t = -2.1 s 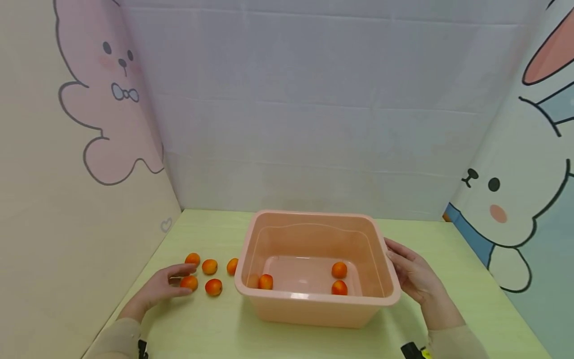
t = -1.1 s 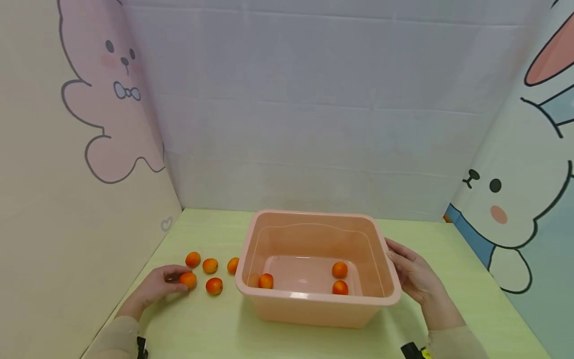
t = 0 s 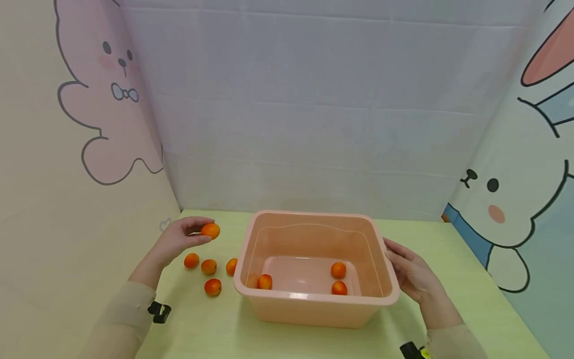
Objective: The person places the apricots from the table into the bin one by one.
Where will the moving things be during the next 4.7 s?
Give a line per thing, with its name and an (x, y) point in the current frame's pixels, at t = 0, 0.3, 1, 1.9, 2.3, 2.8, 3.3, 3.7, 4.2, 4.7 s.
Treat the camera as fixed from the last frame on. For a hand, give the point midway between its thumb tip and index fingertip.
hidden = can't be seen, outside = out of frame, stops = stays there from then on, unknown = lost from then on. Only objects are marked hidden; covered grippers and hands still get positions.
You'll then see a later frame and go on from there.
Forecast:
orange apricot: (211, 230) (220, 211) (268, 191) (320, 202) (329, 225) (327, 246) (325, 252) (323, 275) stops
left hand: (211, 230) (221, 211) (267, 192) (320, 202) (329, 226) (327, 247) (325, 254) (327, 246) (321, 217) (283, 200)

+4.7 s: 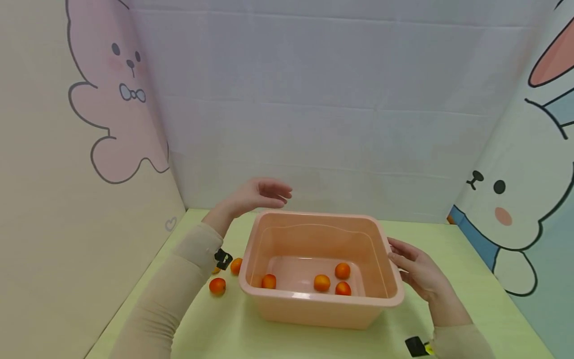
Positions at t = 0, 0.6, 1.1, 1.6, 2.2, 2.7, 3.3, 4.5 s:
orange apricot: (196, 259) (196, 259) (196, 259) (196, 259) (196, 259) (196, 260) (189, 253) (221, 213)
left hand: (287, 199) (232, 210) (203, 220) (195, 238) (197, 255) (196, 259) (191, 253) (221, 212)

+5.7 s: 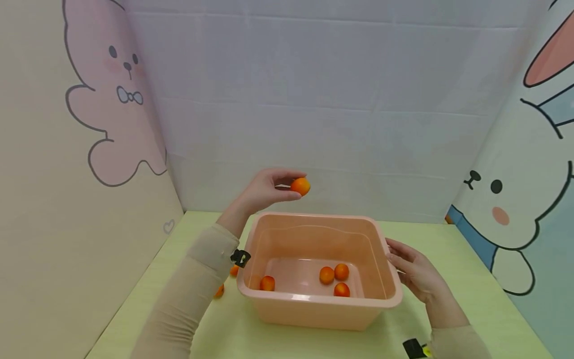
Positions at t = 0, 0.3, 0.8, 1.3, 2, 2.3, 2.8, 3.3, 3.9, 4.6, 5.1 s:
orange apricot: (300, 186) (322, 200) (337, 228) (328, 250) (311, 280) stops
left hand: (301, 187) (323, 199) (337, 230) (329, 252) (321, 266) (331, 253) (324, 221) (280, 202) (239, 220) (220, 246) (212, 258)

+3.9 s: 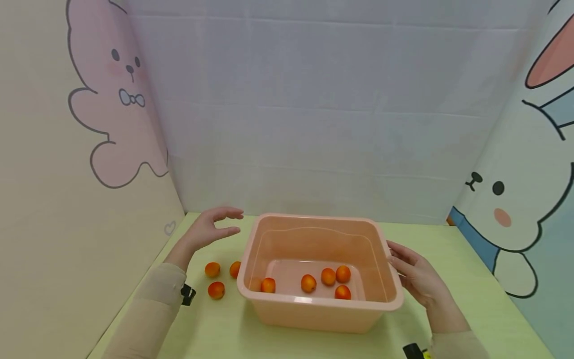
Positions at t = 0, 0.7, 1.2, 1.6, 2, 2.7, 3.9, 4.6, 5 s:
orange apricot: (213, 269) (213, 269) (213, 269) (213, 269) (213, 269) (213, 266) (239, 205) (300, 189) (333, 207)
left hand: (240, 222) (221, 248) (213, 259) (214, 263) (213, 268) (212, 264) (238, 205) (299, 190) (332, 209)

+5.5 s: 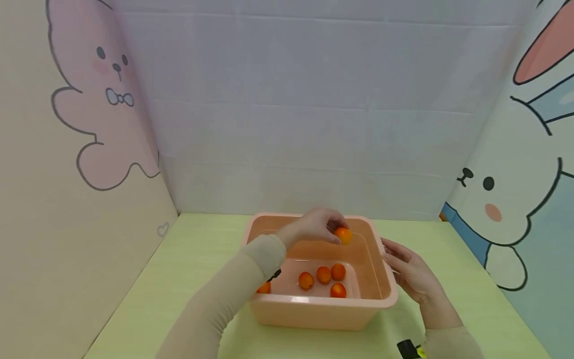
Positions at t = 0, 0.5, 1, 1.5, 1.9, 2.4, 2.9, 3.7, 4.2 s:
orange apricot: (343, 235) (352, 253) (351, 277) stops
left hand: (343, 237) (351, 253) (357, 253) (352, 227) (329, 209) (285, 196) (246, 202) (223, 247) (215, 277)

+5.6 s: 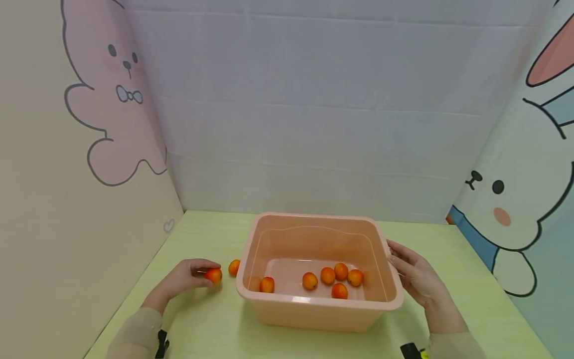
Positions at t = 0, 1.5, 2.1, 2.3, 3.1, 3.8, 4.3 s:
red-orange apricot: (213, 275) (276, 193) (311, 203) (314, 212) (318, 241) (309, 266) (309, 266)
left hand: (215, 275) (276, 193) (312, 204) (315, 214) (320, 244) (319, 248) (327, 230)

